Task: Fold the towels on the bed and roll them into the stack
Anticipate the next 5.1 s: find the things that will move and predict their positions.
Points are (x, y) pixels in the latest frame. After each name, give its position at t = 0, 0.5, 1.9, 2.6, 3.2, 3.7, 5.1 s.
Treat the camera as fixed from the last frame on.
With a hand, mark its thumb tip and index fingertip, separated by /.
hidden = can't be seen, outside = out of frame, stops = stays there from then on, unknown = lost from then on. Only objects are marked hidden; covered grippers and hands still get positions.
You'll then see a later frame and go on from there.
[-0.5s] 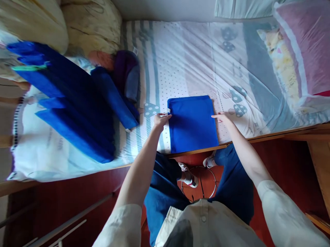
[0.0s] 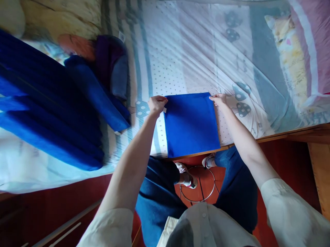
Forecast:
left hand: (167, 100)/(165, 99) (161, 93)/(160, 92) (183, 137)/(176, 126) (176, 118)/(165, 108) (172, 154)/(170, 147) (171, 150)/(171, 149) (169, 146)/(168, 144)
right hand: (208, 97)/(214, 97) (208, 89)/(210, 90) (200, 133)/(201, 121) (199, 113)/(201, 101) (219, 146)/(218, 139) (218, 142)/(220, 143) (214, 139)/(216, 138)

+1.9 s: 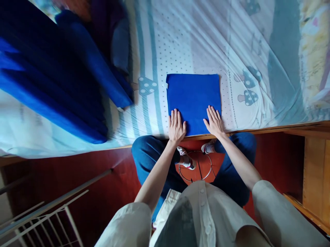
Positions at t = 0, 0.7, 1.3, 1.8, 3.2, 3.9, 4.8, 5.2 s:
blue towel: (194, 104) (194, 104) (197, 107) (197, 108) stops
left hand: (187, 120)/(180, 108) (181, 99)/(170, 87) (175, 135)/(173, 128) (174, 131)/(174, 131) (172, 127)/(171, 125) (172, 125)/(171, 127) stops
right hand: (204, 117)/(206, 105) (205, 96)/(208, 84) (222, 132)/(221, 125) (221, 128)/(223, 129) (218, 124)/(219, 123) (218, 122)/(220, 124) (218, 121)/(217, 122) unknown

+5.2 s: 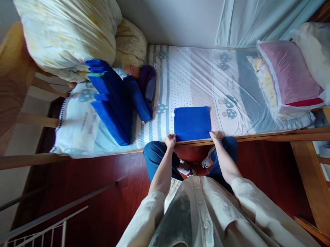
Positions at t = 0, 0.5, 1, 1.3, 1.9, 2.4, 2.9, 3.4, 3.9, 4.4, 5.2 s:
left hand: (175, 134)/(175, 137) (173, 135)/(172, 133) (180, 141)/(184, 133) (180, 138)/(184, 133) (181, 142)/(184, 139) (176, 136)/(175, 134) (174, 133)/(174, 133) (174, 133)/(174, 134) (177, 136)/(177, 131) (179, 139)/(182, 131) (176, 141)/(180, 135)

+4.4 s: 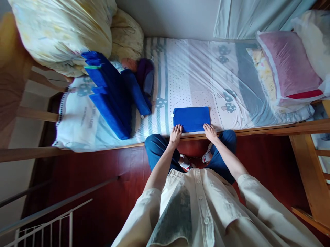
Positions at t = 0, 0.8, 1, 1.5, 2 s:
left hand: (179, 133)/(181, 126) (175, 135)/(179, 129) (174, 131)/(175, 126) (173, 126)/(173, 126) (173, 127)/(173, 128)
right hand: (206, 130)/(203, 124) (207, 132)/(203, 128) (207, 127)/(205, 124) (206, 122)/(207, 121) (206, 123)/(210, 127)

